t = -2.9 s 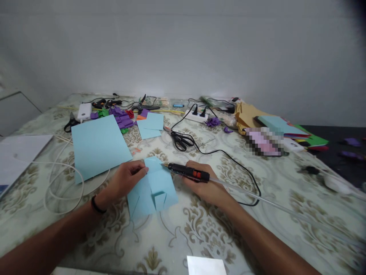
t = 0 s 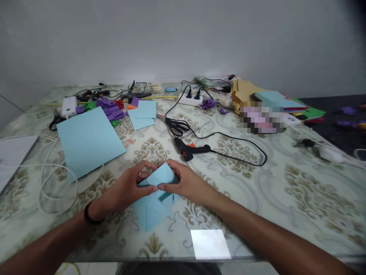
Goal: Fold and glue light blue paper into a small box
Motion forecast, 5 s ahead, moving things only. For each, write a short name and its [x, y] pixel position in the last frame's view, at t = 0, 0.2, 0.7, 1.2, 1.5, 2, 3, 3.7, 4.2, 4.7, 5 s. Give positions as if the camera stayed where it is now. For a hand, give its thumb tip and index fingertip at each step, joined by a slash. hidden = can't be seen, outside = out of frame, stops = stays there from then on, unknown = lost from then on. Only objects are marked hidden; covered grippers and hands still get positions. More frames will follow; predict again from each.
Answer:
folded light blue paper box: [156, 196] [156, 195] [156, 199] [158, 202] [159, 203] [161, 209] [155, 196] [152, 186] [152, 187] [149, 181] [145, 179]
left hand: [157, 188]/[155, 173] [155, 178]/[154, 175] [160, 195]/[158, 183] [160, 193]/[153, 189] [158, 181]/[143, 193] [158, 185]/[142, 195] [157, 187]/[148, 194] [154, 182]/[140, 188] [154, 179]/[147, 185] [150, 169]/[143, 178] [146, 168]/[144, 171]
right hand: [158, 188]/[159, 174] [158, 187]/[160, 174] [158, 188]/[160, 185] [159, 181]/[170, 185] [159, 180]/[173, 182] [159, 179]/[170, 184] [164, 169]/[159, 164] [170, 171]/[175, 178] [169, 176]/[165, 174] [182, 159]/[171, 153] [198, 155]/[188, 144]

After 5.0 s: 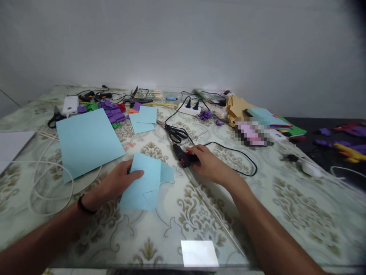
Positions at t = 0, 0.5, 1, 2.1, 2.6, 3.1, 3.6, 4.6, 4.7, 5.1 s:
folded light blue paper box: [144, 182] [134, 178] [134, 181] [135, 181] [135, 182] [136, 185] [137, 189] [138, 196] [140, 194] [149, 186]
black hot glue gun: [184, 157] [189, 152] [179, 173] [181, 174] [182, 172] [182, 172] [183, 171] [186, 169] [194, 157] [181, 156]
left hand: [146, 171]/[143, 174] [138, 174]/[138, 170] [133, 175]/[140, 155] [134, 174]/[142, 155] [133, 174]/[143, 156] [136, 177]/[148, 162] [140, 180]/[150, 170] [144, 185]/[154, 173] [145, 185]/[150, 178] [146, 177]/[147, 175]
right hand: [195, 162]/[186, 151] [185, 157]/[189, 158] [178, 183]/[186, 182] [181, 184]/[189, 180] [183, 180]/[189, 177] [183, 180]/[189, 177] [183, 180]/[189, 177] [177, 179]/[182, 176] [181, 168]/[182, 167] [190, 161]/[181, 153]

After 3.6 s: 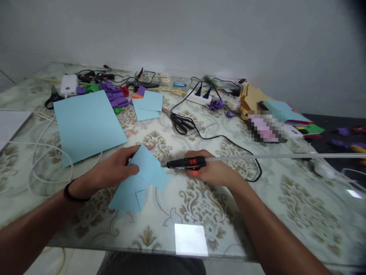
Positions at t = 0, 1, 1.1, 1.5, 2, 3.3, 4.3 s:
folded light blue paper box: [138, 179] [139, 185] [141, 183] [151, 176] [158, 173] [158, 185] [156, 188]
black hot glue gun: [188, 163] [191, 161] [202, 149] [186, 147] stops
left hand: [142, 170]/[152, 159] [146, 175]/[157, 162] [147, 175]/[152, 168] [148, 166]/[150, 165] [154, 168]/[156, 160] [159, 182]/[156, 179] [160, 178]/[152, 187]
right hand: [187, 171]/[194, 169] [182, 171]/[186, 168] [186, 159]/[187, 158] [195, 153]/[186, 144] unknown

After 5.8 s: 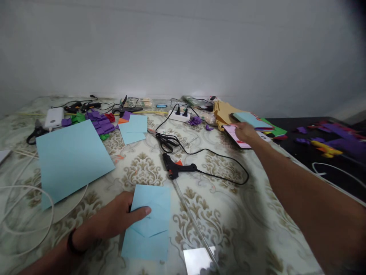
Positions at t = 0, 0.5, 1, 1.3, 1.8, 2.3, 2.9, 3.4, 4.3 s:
folded light blue paper box: [148, 222] [148, 221] [148, 221] [148, 221] [147, 219] [118, 111] [153, 91] [162, 100] [167, 101]
left hand: [150, 209]/[140, 219] [151, 209]/[139, 219] [151, 208]/[139, 218] [151, 208]/[139, 218] [150, 206]/[141, 215] [124, 105]/[116, 112] [158, 84]/[145, 99] [170, 87]/[157, 102] [172, 71]/[158, 101]

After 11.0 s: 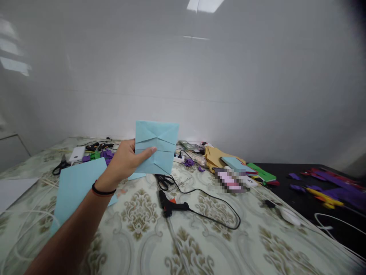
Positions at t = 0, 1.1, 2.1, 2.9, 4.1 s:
folded light blue paper box: [156, 147] [148, 163] [147, 164] [119, 132] [144, 168]
left hand: [158, 148]/[155, 151] [151, 163]/[150, 166] [149, 164]/[146, 165] [123, 135]/[120, 135] [145, 162]/[140, 168]
right hand: [208, 257]/[200, 237] [150, 161]/[151, 161] [154, 156]/[151, 156] [174, 136]/[169, 138] [150, 160]/[151, 163]

